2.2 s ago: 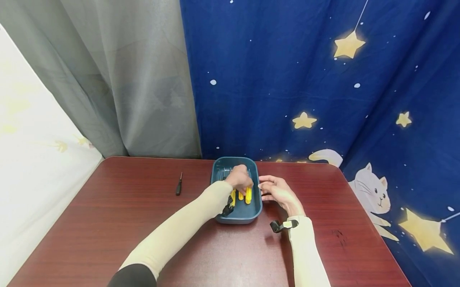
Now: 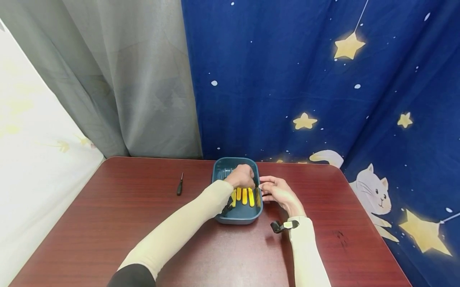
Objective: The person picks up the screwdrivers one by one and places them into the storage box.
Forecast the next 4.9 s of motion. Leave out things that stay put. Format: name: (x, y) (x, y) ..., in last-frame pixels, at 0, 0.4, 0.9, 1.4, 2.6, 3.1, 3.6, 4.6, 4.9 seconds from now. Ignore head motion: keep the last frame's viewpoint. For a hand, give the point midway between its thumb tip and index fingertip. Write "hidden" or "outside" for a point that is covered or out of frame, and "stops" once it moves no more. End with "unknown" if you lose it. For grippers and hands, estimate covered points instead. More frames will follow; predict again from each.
left hand: (249, 187) (251, 181) (248, 177) (242, 171) (205, 163) (189, 166) (180, 177) (177, 188) (175, 187)

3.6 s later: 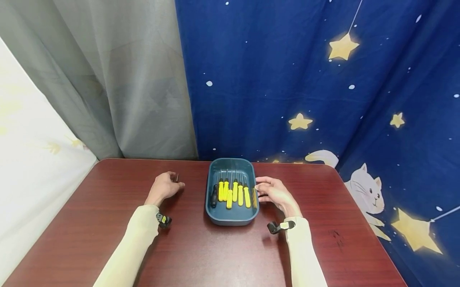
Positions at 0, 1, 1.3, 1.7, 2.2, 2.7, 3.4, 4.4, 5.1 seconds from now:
small black screwdriver: (176, 180) (176, 181) (176, 181) (180, 176) (188, 170) (199, 169) (210, 172) (230, 188) (237, 200)
left hand: (175, 179) (172, 190) (170, 189) (174, 180) (181, 174) (191, 173) (202, 175) (221, 190) (231, 201)

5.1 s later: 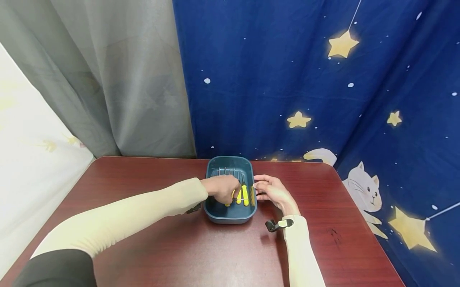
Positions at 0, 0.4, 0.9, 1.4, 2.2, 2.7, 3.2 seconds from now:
small black screwdriver: (235, 199) (238, 205) (240, 210) hidden hidden (231, 215) (231, 215)
left hand: (228, 200) (228, 204) (232, 209) (234, 210) (233, 210) (234, 210) (241, 192)

